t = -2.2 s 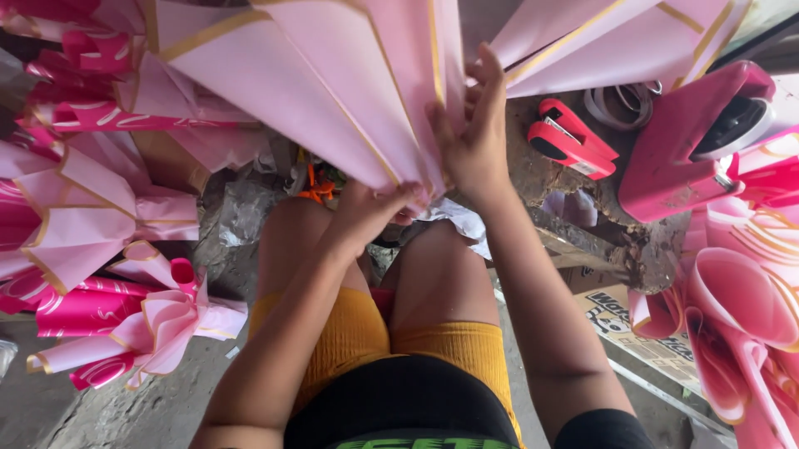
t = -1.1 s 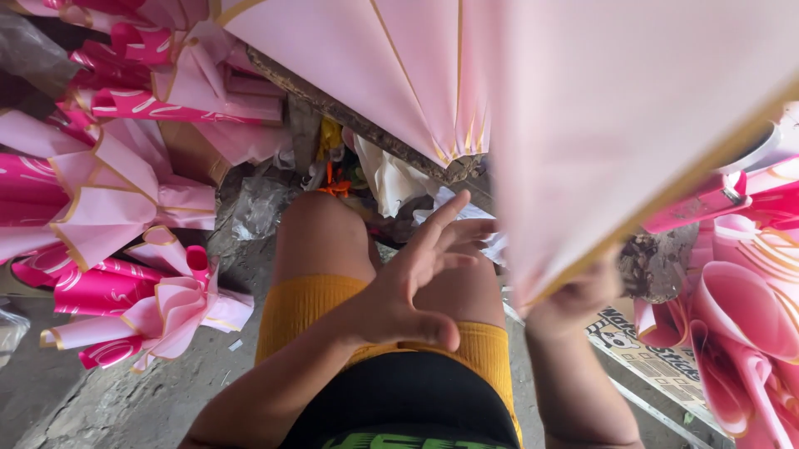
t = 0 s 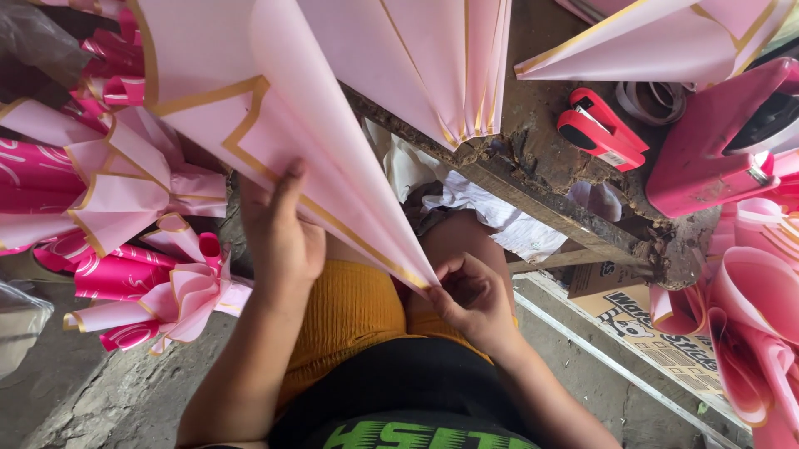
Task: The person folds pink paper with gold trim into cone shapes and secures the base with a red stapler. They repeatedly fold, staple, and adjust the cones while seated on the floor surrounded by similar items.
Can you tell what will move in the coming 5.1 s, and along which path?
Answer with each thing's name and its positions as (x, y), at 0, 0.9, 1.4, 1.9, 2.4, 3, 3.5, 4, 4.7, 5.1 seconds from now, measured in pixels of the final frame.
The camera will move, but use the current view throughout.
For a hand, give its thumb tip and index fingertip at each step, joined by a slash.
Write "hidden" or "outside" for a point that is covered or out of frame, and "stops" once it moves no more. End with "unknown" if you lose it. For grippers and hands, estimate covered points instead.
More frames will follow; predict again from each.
fan of pink gold-trimmed paper cones: (424, 62) (416, 51) (457, 39) (462, 78) (453, 89) (449, 94) (441, 99) (439, 99) stops
pink gold-trimmed paper cone: (287, 125) (291, 100) (306, 104) (338, 92) (338, 100) (347, 104) (346, 109) (363, 102) (350, 106) (349, 106)
left hand: (295, 159)/(259, 128) (402, 200)/(363, 166) (412, 203)/(363, 165) (436, 188)/(389, 152) (422, 184)/(381, 153) (431, 186)/(388, 154) (431, 186)/(390, 155) (438, 188)/(397, 151) (431, 179)/(395, 148) (431, 179)/(392, 146)
right hand: (427, 290)/(433, 278) (451, 143)/(454, 138) (485, 128)/(484, 138) (446, 201)/(448, 200) (475, 202)/(456, 214) (452, 195)/(450, 212) (450, 193)/(449, 214) (446, 198)/(447, 215) (458, 185)/(458, 203) (458, 183)/(459, 200)

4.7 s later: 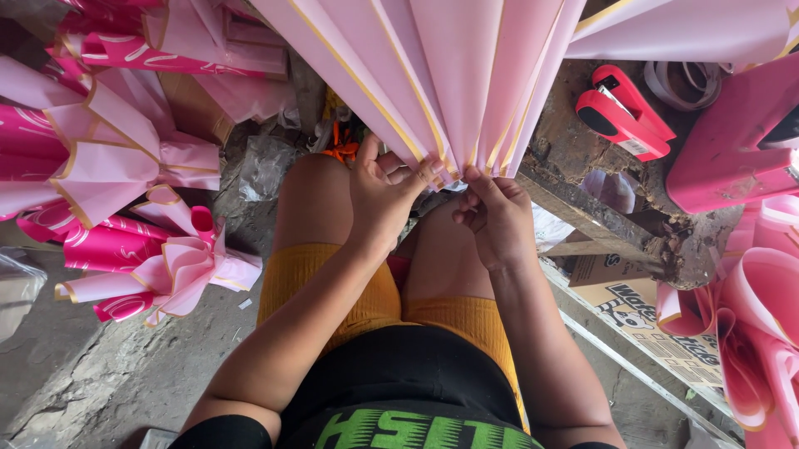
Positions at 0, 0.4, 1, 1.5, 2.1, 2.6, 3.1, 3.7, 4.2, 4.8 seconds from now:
fan of pink gold-trimmed paper cones: (456, 75) (456, 75) (451, 78) (450, 81) (454, 65) (454, 57) (457, 73) (441, 72) (433, 76) (442, 46)
pink gold-trimmed paper cone: (356, 75) (356, 75) (359, 79) (353, 82) (338, 74) (345, 72) (351, 82) (360, 75) (362, 74) (334, 54)
red stapler: (624, 114) (624, 114) (624, 114) (624, 114) (624, 114) (651, 105) (514, 246) (482, 218) (474, 210) (618, 106)
left hand: (442, 161)/(404, 125) (442, 161)/(400, 122) (443, 159)/(407, 127) (442, 162)/(408, 131) (439, 163)/(412, 142) (451, 161)/(431, 151) (456, 166)/(425, 143) (464, 174)/(430, 143) (462, 175)/(431, 142) (438, 154)/(411, 132)
right hand: (470, 167)/(469, 187) (470, 165)/(471, 184) (453, 179)/(456, 183) (451, 179)/(455, 182) (574, 163)/(577, 167) (685, 118)/(673, 108) (557, 204)/(498, 252) (498, 168)/(481, 237) (498, 173)/(480, 228) (613, 93)/(642, 107)

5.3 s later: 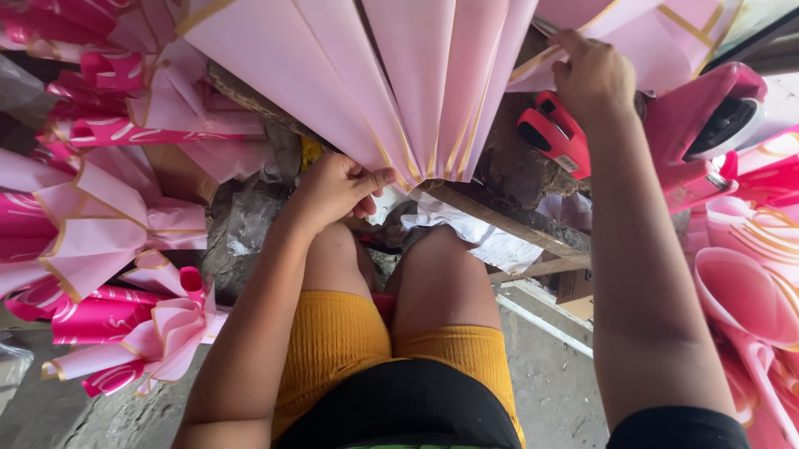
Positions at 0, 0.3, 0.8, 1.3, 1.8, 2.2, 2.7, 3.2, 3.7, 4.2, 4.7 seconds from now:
fan of pink gold-trimmed paper cones: (393, 75) (399, 81) (399, 81) (399, 81) (399, 81) (395, 67) (414, 74) (385, 100) (380, 106) (381, 116) (381, 121)
pink gold-trimmed paper cone: (630, 37) (640, 23) (411, 207) (253, 170) (240, 161) (230, 147) (273, 140) (272, 128) (276, 133) stops
left hand: (396, 176)/(381, 194) (396, 217)/(393, 223) (380, 256)/(405, 202) (399, 322)/(408, 236) (361, 244)/(338, 217) (359, 219)/(332, 196) (383, 218)/(355, 193) (381, 197)/(345, 173) (392, 197)/(336, 167) (390, 193)/(330, 166) (392, 191)/(331, 156)
right hand: (567, 62)/(557, 33) outside (470, 307)/(472, 269) (415, 303)/(412, 296) (424, 218)/(422, 205) (422, 156)/(428, 151) (427, 178)/(434, 179) (412, 203)/(410, 207) (433, 210)/(429, 208) (419, 198)/(418, 212) (416, 203)/(420, 216)

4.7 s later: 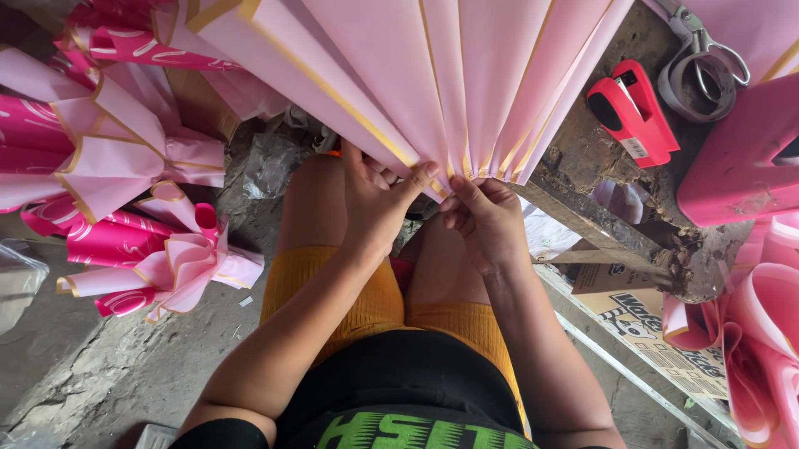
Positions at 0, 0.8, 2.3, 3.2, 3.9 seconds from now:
fan of pink gold-trimmed paper cones: (443, 81) (446, 82) (467, 88) (453, 91) (434, 75)
pink gold-trimmed paper cone: (325, 87) (341, 80) (357, 84) (351, 90) hidden
red stapler: (633, 114) (633, 114) (487, 228) (481, 218) (640, 123)
left hand: (436, 164)/(371, 114) (444, 169)/(390, 121) (460, 178)/(407, 134) (461, 179)/(413, 138) (415, 179)/(391, 147)
right hand: (455, 179)/(457, 194) (457, 179)/(460, 193) (519, 189)/(491, 234) (514, 185)/(482, 210) (684, 107)/(659, 140)

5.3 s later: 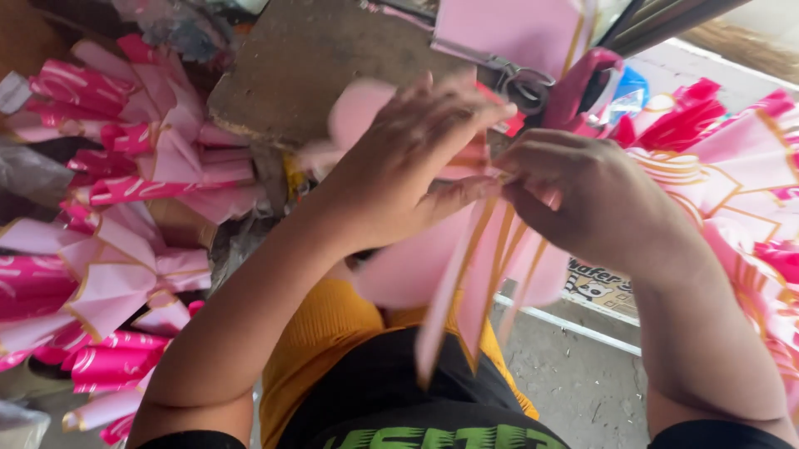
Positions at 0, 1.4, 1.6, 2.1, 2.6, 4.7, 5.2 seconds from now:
fan of pink gold-trimmed paper cones: (456, 243) (220, 323) (249, 268) (535, 34) (524, 30) (511, 9) (507, 33)
left hand: (499, 187)/(510, 116) (87, 341)/(116, 300) (123, 141)/(131, 145) (407, 43)/(388, 21) (440, 18)/(436, 32) unknown
right hand: (503, 187)/(491, 178) (497, 424)/(470, 419) (505, 358)/(462, 348) (489, 283)/(467, 292) (479, 308)/(466, 316) (518, 88)/(561, 9) (570, 36)/(562, 16)

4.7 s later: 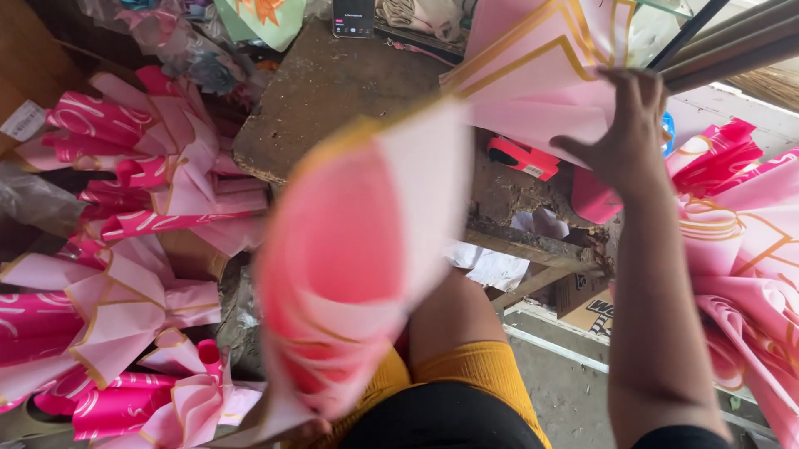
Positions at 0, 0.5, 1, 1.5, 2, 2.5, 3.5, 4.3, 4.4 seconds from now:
fan of pink gold-trimmed paper cones: (549, 75) (532, 81) (551, 75) (496, 64) stops
nested stack of pink paper cones: hidden hidden hidden (346, 245) (290, 290) (263, 298) (291, 290) (313, 274) (310, 271)
pink gold-trimmed paper cone: hidden hidden hidden hidden (323, 162) (374, 114) (279, 94) stops
right hand: (549, 146)/(598, 73) (597, 85)/(588, 65) (635, 83)/(635, 62) (478, 184)/(468, 155) (390, 174)/(390, 160) (448, 70)/(439, 48) unknown

